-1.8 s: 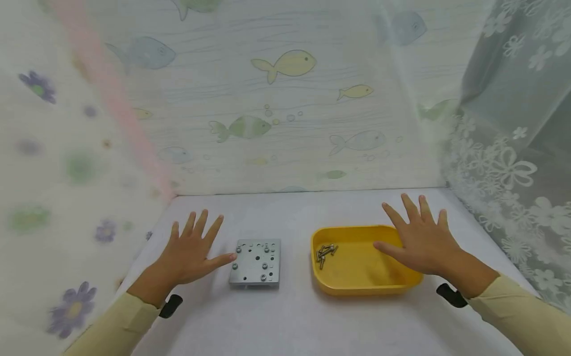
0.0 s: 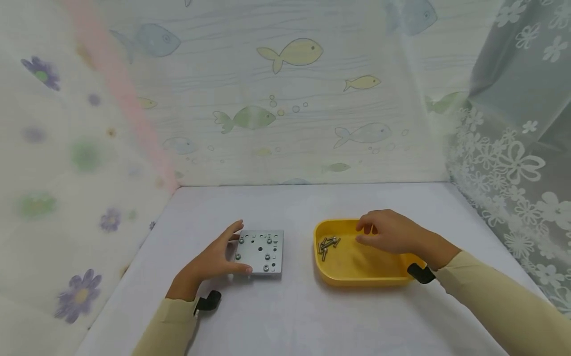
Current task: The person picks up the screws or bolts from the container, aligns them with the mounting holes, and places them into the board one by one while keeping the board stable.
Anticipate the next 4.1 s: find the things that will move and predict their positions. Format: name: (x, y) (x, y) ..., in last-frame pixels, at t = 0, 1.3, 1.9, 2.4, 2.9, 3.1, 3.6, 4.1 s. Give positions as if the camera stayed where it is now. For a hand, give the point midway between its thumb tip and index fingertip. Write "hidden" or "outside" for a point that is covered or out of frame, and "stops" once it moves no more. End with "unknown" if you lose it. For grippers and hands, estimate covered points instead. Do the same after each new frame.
long silver bolt: hidden hidden hidden (333, 244) (336, 239) (338, 228) (317, 213) (296, 221)
right hand: (354, 236) (333, 242) (333, 244) (336, 244) (342, 238) (342, 229) (323, 213) (301, 221)

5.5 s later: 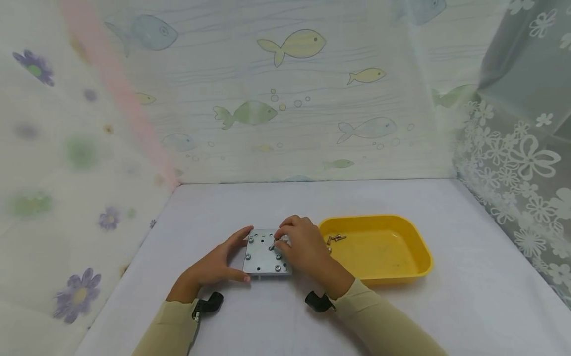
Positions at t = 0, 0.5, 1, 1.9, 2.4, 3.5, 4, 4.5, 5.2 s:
right hand: (272, 242) (267, 244) (267, 246) (288, 229) (313, 226) (329, 248) (329, 252) (328, 256) (330, 257)

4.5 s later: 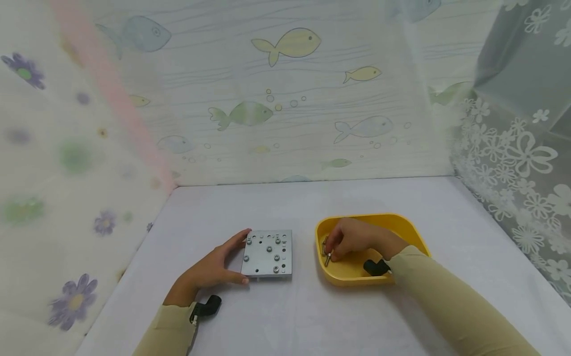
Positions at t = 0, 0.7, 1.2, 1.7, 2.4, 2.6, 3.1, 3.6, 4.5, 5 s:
silver bolt: (327, 260) (328, 261) (327, 249) (328, 240) (315, 236) (310, 239) (299, 243) (295, 248) (285, 261) (284, 262)
right hand: (327, 256) (329, 258) (329, 248) (330, 237) (317, 233) (311, 235) (299, 239) (294, 246) (283, 257) (282, 260)

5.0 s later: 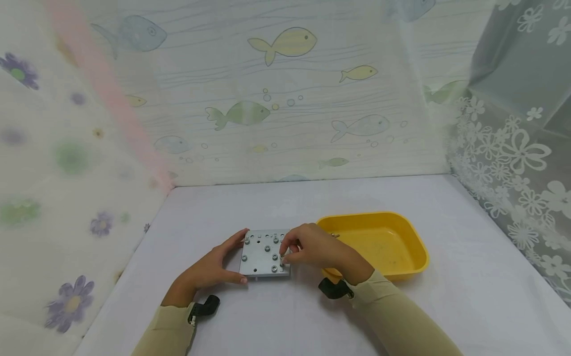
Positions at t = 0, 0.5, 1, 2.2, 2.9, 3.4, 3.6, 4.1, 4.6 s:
right hand: (280, 259) (279, 261) (278, 263) (279, 266) (279, 265) (277, 262) (279, 254) (303, 234) (321, 232)

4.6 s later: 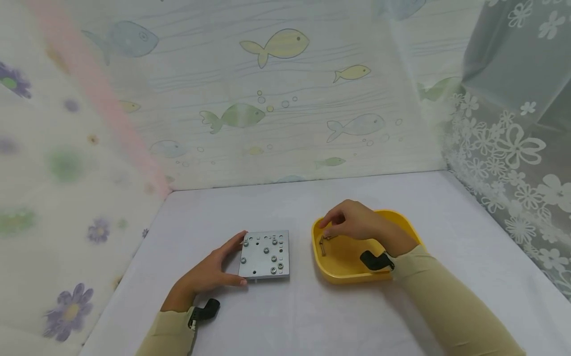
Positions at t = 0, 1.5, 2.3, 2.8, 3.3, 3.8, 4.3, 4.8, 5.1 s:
thin silver bolt: hidden (328, 239) (327, 239) (327, 239) (329, 242) (328, 234) (320, 222) (315, 212) (312, 211)
right hand: (319, 232) (330, 240) (329, 242) (328, 242) (330, 242) (327, 235) (321, 223) (317, 212) (314, 210)

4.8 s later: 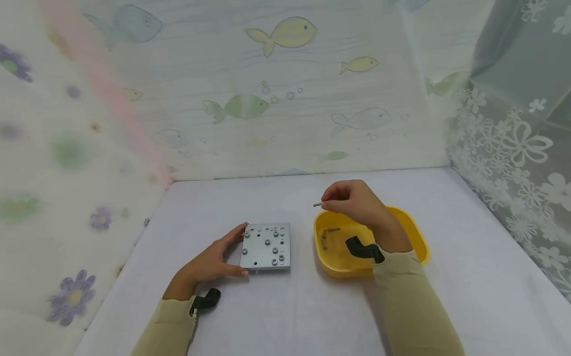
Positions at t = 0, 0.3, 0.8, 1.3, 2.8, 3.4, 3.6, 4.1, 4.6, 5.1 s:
thin silver bolt: (319, 205) (316, 203) (303, 205) (284, 212) (259, 252) (255, 260) stops
right hand: (321, 204) (317, 203) (303, 206) (285, 213) (256, 249) (252, 256) (251, 258) stops

